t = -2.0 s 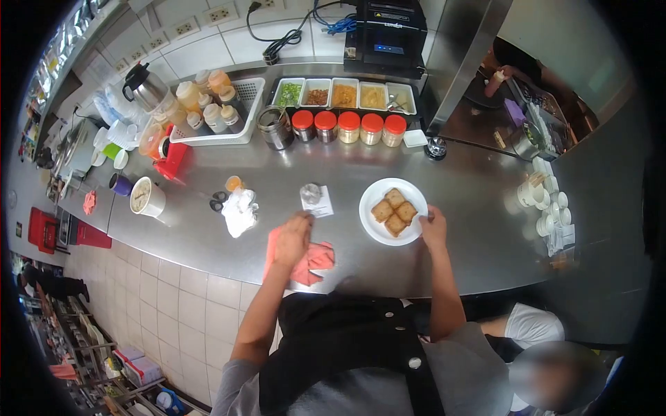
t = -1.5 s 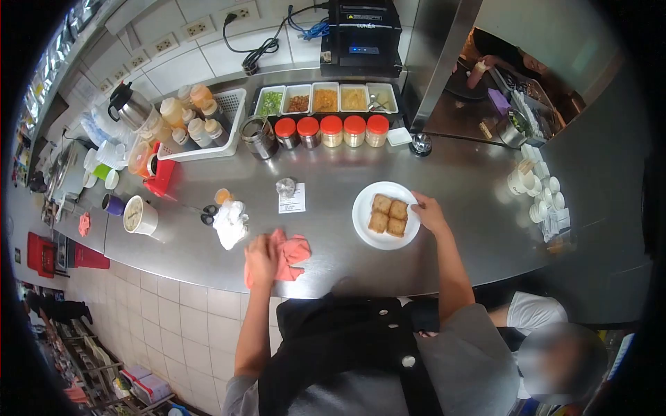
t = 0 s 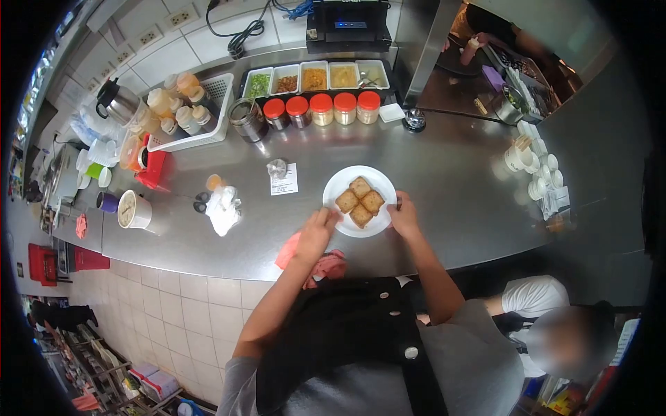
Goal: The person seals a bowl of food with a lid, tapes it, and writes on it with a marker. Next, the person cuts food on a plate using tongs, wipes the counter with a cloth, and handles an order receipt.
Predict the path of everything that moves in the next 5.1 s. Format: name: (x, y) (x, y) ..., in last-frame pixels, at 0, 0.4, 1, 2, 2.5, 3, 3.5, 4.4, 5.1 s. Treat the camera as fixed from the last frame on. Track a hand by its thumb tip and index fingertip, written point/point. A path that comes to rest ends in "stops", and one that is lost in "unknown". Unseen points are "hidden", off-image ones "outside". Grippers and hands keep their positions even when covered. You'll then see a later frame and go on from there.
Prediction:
white plate with fried square cakes: (359, 201) (361, 198) (386, 150) stops
pink cloth: (315, 262) (315, 262) (300, 256) (329, 224) stops
crumpled white napkin: (223, 209) (223, 209) (223, 209) (223, 209) (226, 224) (203, 214) (244, 229) (260, 227) (229, 226)
black-handled scissors: (199, 201) (199, 201) (199, 201) (199, 201) (199, 201) (199, 201) (200, 203) (117, 153) (144, 132)
left hand: (332, 226)/(338, 217) (345, 246)/(351, 236) (291, 239)/(285, 232) (288, 339)/(289, 340) (273, 333)/(275, 329) (221, 315)/(222, 313) (192, 231)/(186, 217) (95, 163)/(94, 161) (135, 144)/(127, 126)
right hand: (391, 206)/(394, 194) (391, 202)/(396, 191) (371, 199)/(373, 190) (231, 244)/(211, 217) (228, 238)/(223, 227) (192, 215)/(194, 194) (230, 233)/(236, 223) (248, 235)/(251, 221) (212, 232)/(215, 221)

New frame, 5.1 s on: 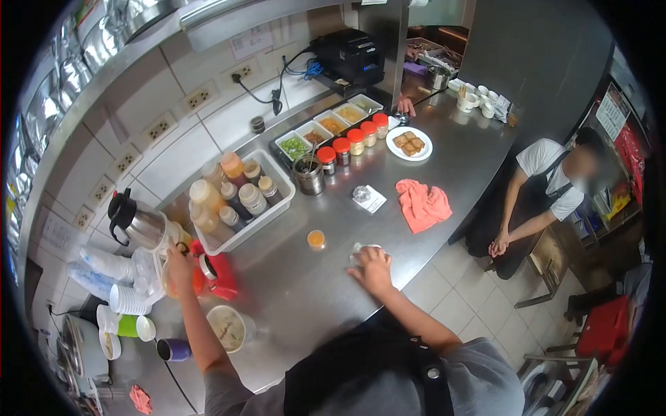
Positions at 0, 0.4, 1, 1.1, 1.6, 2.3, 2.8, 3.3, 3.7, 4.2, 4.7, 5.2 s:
white plate with fried square cakes: (409, 144) (409, 144) (413, 139) (417, 139) (445, 114) (418, 83) (418, 83) hidden hidden hidden hidden hidden
crumpled white napkin: (364, 254) (365, 250) (365, 250) (365, 250) (365, 245) (360, 247) (360, 252) (360, 252) (360, 252) (359, 248) (363, 254) (473, 246)
white order receipt: outside outside outside outside outside outside outside outside (412, 60) (409, 129) (401, 190) (523, 233)
left hand: (192, 254)/(172, 237) (203, 242)/(185, 231) (367, 250)/(366, 242) (368, 241)/(367, 234) (385, 222)/(387, 215) (389, 215)/(389, 208) (395, 244)/(397, 237) (389, 299)/(389, 292) (388, 253)/(389, 247) (383, 251)/(385, 242) (376, 256)/(374, 244) (494, 227)/(506, 237)
right hand: (357, 267)/(356, 253) (395, 195)/(391, 189) (426, 149)/(429, 151) (429, 148)/(432, 149) (455, 128)/(457, 129) (420, 111)/(418, 111) (436, 165)/(428, 158) outside/(418, 3) (422, 70)/(425, 70) (419, 136)/(411, 128) (410, 197)/(403, 188) (514, 257)/(519, 242)

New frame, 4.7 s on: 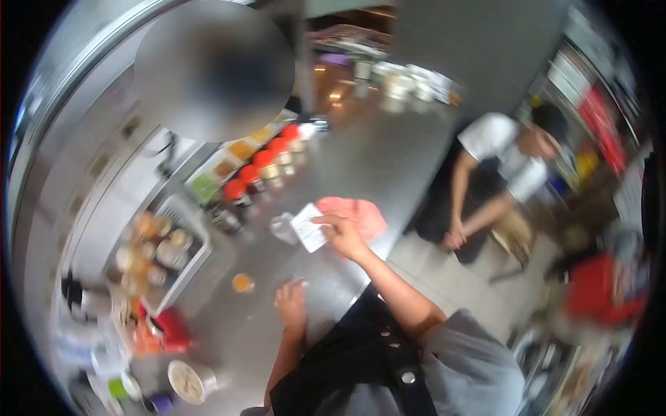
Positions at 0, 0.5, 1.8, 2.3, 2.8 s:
crumpled white napkin: (297, 285) (416, 260) (356, 216) hidden hidden
white order receipt: (310, 227) (467, 257) (401, 166) (437, 71) hidden
left hand: (305, 292)/(300, 281) (435, 242)/(452, 249) (378, 198)/(371, 197) (359, 202)/(354, 197) (355, 192)/(348, 188)
right hand: (324, 230)/(315, 222) (460, 282)/(464, 266) (401, 171)/(403, 150) (434, 75)/(444, 73) (437, 95)/(438, 92)

